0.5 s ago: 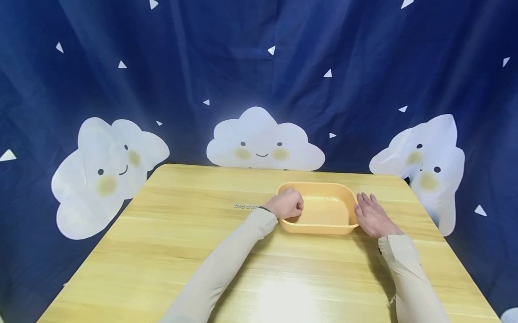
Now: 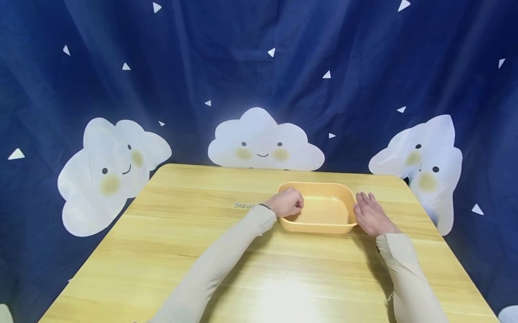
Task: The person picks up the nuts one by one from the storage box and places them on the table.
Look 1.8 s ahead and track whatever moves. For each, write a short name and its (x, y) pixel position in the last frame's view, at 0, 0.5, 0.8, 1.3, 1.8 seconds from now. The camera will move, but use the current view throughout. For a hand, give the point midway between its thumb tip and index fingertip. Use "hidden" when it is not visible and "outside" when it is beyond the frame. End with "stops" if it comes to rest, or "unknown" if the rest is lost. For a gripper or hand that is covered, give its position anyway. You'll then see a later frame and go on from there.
small silver metal nut: hidden (290, 200) (281, 194) (272, 188) (265, 196)
left hand: (298, 212) (289, 204) (282, 199) (274, 194) (266, 198)

